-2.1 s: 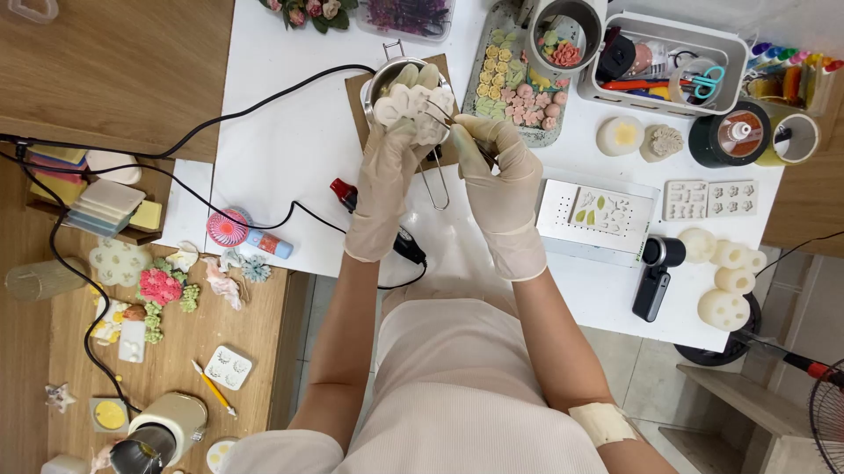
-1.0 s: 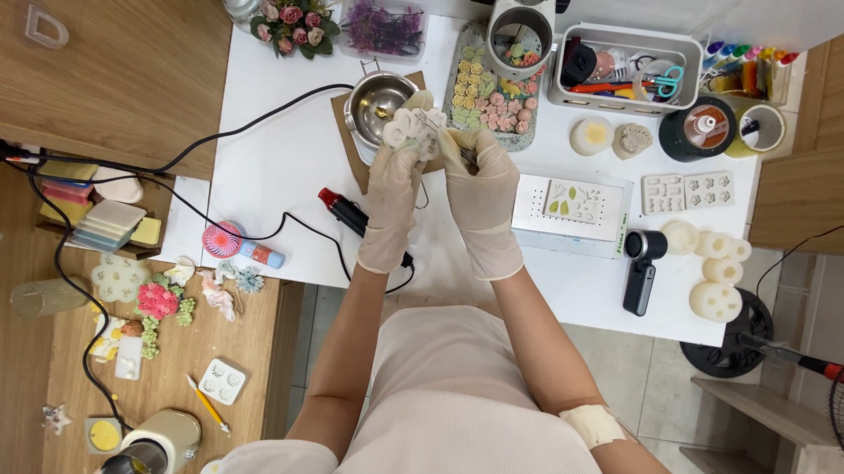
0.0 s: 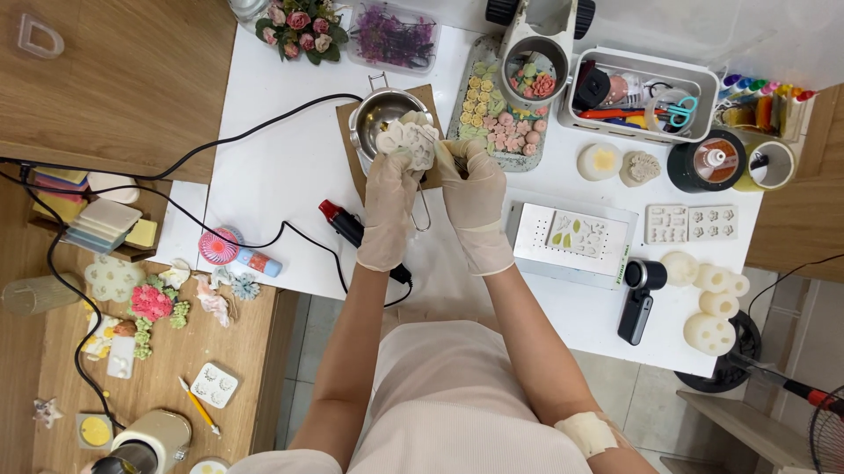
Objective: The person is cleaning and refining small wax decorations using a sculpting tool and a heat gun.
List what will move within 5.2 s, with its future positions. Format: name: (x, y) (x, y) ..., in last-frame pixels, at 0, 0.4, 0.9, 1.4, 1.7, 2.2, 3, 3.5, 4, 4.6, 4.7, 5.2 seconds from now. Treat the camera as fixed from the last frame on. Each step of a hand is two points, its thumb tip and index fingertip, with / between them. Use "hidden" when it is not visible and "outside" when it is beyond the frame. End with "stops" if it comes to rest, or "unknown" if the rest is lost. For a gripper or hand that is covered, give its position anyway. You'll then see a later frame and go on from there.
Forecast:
white silicone flower mold: (407, 142) (405, 138) (397, 127) (394, 122) (395, 121) (390, 124) (391, 134) (393, 136) (388, 138) (394, 147) stops
metal tweezers: (448, 151) (445, 141) (445, 129) (445, 125) (446, 125) (439, 133) (435, 136) (436, 137) (438, 143) (435, 153) (436, 154) (416, 164)
left hand: (404, 156)/(412, 126) (400, 146)/(410, 118) (396, 141)/(396, 109) (392, 136)/(391, 100) (393, 136)/(393, 101) (384, 132)/(387, 106) (385, 140)/(394, 117) (386, 142)/(388, 125) (379, 142)/(384, 122) (382, 145)/(384, 130) (384, 147)/(388, 132) (369, 141)/(392, 127)
right hand: (439, 148)/(447, 147) (433, 130)/(442, 131) (431, 115)/(439, 118) (428, 110)/(434, 114) (432, 111)/(438, 115) (425, 121)/(434, 126) (420, 125)/(432, 129) (420, 128)/(431, 133) (424, 131)/(433, 135) (420, 144)/(431, 146) (421, 143)/(432, 143) (407, 165)/(417, 161)

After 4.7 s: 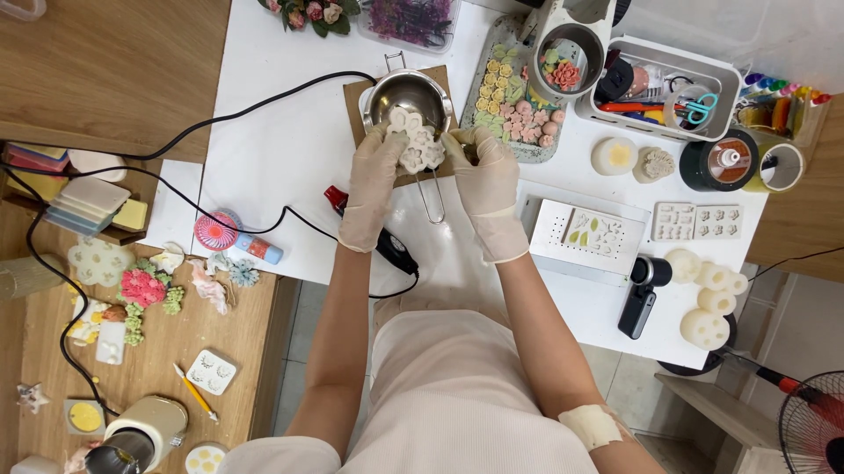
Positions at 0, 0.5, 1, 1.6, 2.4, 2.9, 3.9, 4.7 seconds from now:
white silicone flower mold: (415, 140) (415, 141) (417, 153) (418, 163) (394, 160) (425, 201) (428, 206) (406, 230)
metal tweezers: (462, 149) (446, 158) (454, 178) (464, 190) (460, 159) (452, 161) (445, 171) (715, 263)
left hand: (402, 137)/(405, 120) (390, 132)/(414, 117) (386, 138)/(418, 127) (383, 149)/(414, 133) (370, 145)/(387, 131) (405, 178)/(425, 180) (410, 183)/(427, 182) (386, 209)/(405, 203)
right hand: (447, 137)/(458, 138) (436, 161)/(447, 158) (437, 176)/(452, 176) (460, 195)/(473, 196) (457, 145)/(453, 164) (443, 157)/(451, 151) (446, 169)/(455, 165) (707, 272)/(714, 270)

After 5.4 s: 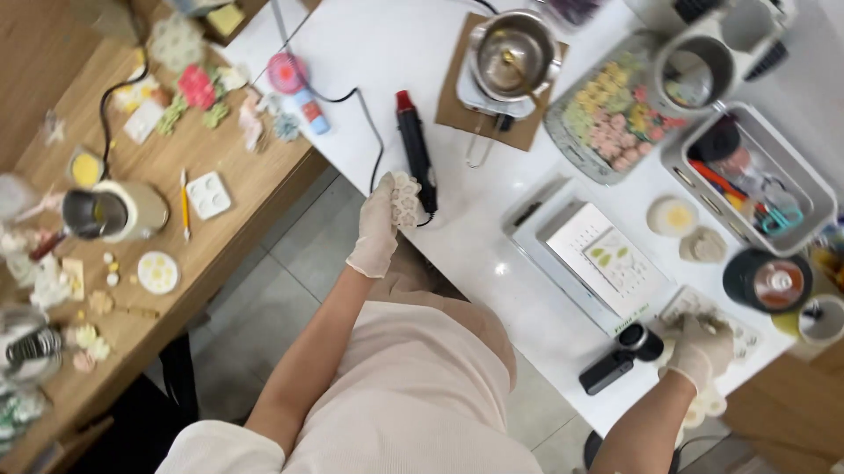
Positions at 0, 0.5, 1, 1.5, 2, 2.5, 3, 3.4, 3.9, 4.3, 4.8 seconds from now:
white silicone flower mold: (404, 201) (340, 195) (165, 227) (205, 196) (267, 146) (423, 94) (456, 56) (451, 38) (463, 23) (466, 13) (461, 12)
metal tweezers: (699, 320) hidden hidden hidden (644, 311) stops
yellow sculpting tool with white tips: (185, 205) (185, 205) (185, 205) (162, 185) (367, 101) (509, 164) (520, 165) (491, 127) (494, 123) stops
left hand: (386, 173)/(406, 180) (321, 172)/(335, 177) (152, 207)/(162, 223) (137, 193)/(132, 195) (281, 121)/(286, 108) (421, 64)/(437, 64) outside/(481, 50) outside/(474, 24) outside outside/(491, 0) outside/(484, 3)
right hand: (683, 313)/(703, 320) (670, 263)/(672, 249) (365, 110)/(366, 104) (281, 101)/(282, 92) (306, 128)/(293, 87) (487, 112)/(489, 96) (506, 107)/(506, 107) (473, 57)/(478, 51) (472, 52)/(479, 47) (478, 54)/(485, 44) (475, 62)/(480, 53)

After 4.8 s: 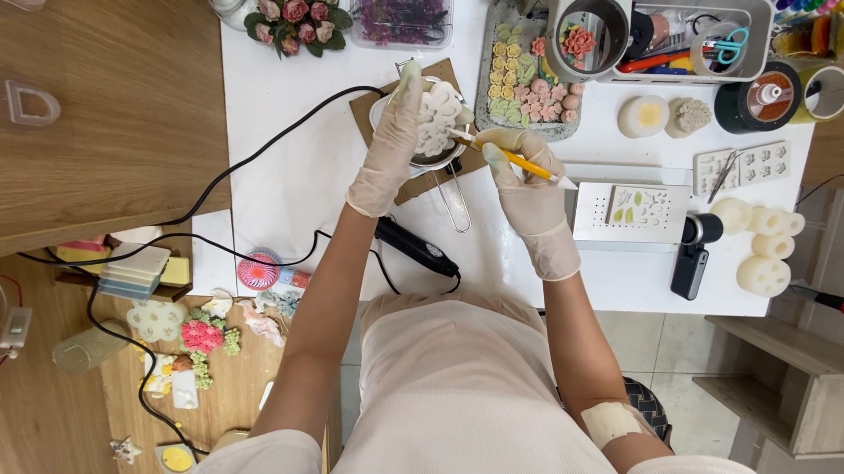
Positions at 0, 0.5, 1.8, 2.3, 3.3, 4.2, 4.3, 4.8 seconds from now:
white silicone flower mold: (438, 118) (445, 128) (446, 146) (450, 150) (453, 91) (442, 207) stops
yellow sculpting tool with white tips: (517, 159) (520, 177) (520, 200) (530, 200) (503, 155) (486, 196) (484, 198) (489, 191)
left hand: (409, 71)/(446, 93) (430, 95)/(452, 92) (431, 101)/(457, 88) (426, 105)/(432, 76) (458, 78)/(457, 57) (416, 180)/(441, 177) stops
right hand: (488, 150)/(486, 139) (487, 164)/(484, 155) (487, 186)/(488, 179) (500, 188)/(502, 186) (478, 151)/(485, 147) (469, 187)/(462, 167) (469, 189)/(463, 170) (470, 181)/(463, 165)

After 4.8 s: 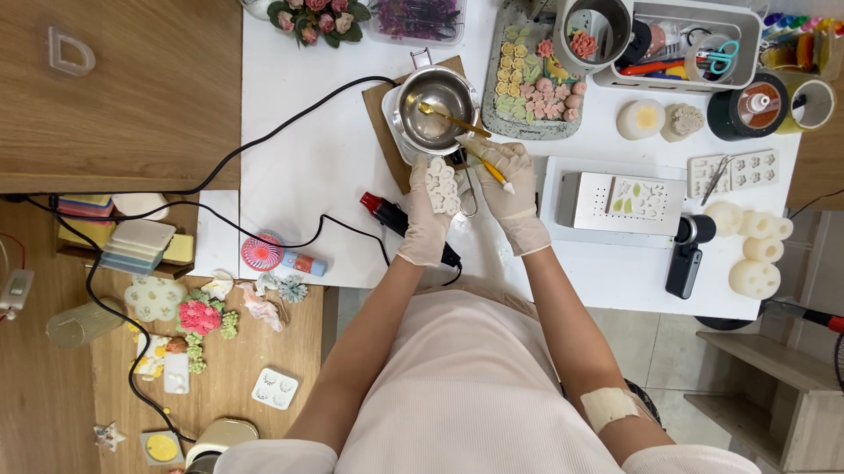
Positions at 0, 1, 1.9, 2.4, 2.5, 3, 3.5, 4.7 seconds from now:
white silicone flower mold: (442, 187) (442, 185) (442, 185) (405, 170) (408, 162) (428, 158) (435, 157) (439, 159)
yellow sculpting tool with white tips: (492, 169) (489, 191) (504, 177) (531, 161) (530, 165) (556, 199) (533, 221) (543, 220)
left hand: (418, 159)/(442, 159) (417, 157)/(444, 154) (416, 158)/(440, 156) (371, 141)/(411, 139) (369, 129)/(419, 128) (379, 118)/(447, 129) (393, 137)/(442, 132) (393, 128)/(445, 123)
right hand: (473, 160)/(468, 143) (474, 180)/(466, 160) (476, 165)/(477, 146) (501, 148)/(501, 142) (498, 153)/(501, 147) (520, 181)/(511, 180) (492, 194)/(495, 192) (508, 194)/(503, 183)

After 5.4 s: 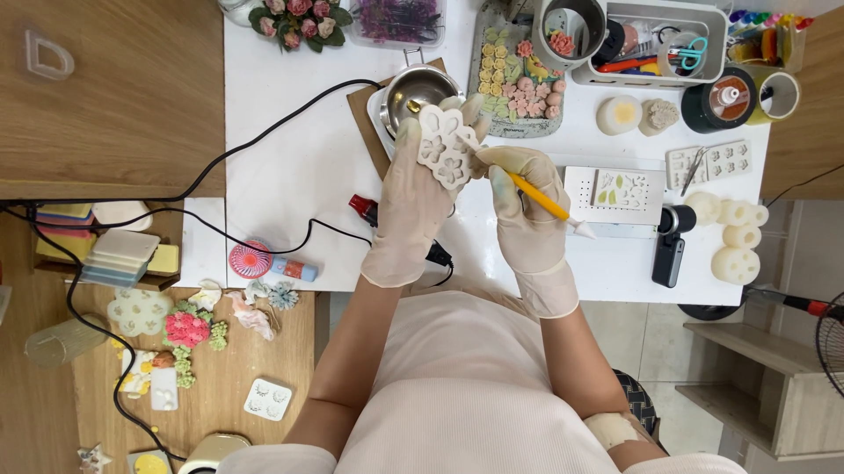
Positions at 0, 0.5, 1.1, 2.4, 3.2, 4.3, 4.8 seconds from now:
white silicone flower mold: (444, 146) (442, 145) (440, 148) (374, 140) (417, 209) (412, 156) (404, 161)
yellow sculpting tool with white tips: (530, 190) (524, 173) (522, 178) (474, 173) (475, 188) (522, 197) (522, 197)
left hand: (405, 122)/(454, 94) (403, 122)/(449, 100) (416, 124)/(448, 98) (353, 112)/(384, 110) (398, 183)/(419, 184) (376, 137)/(419, 117) (368, 142)/(415, 127)
right hand: (494, 170)/(485, 158) (490, 167)/(479, 158) (490, 172)/(480, 163) (457, 168)/(448, 148) (462, 184)/(453, 157) (503, 176)/(483, 174) (505, 176)/(484, 179)

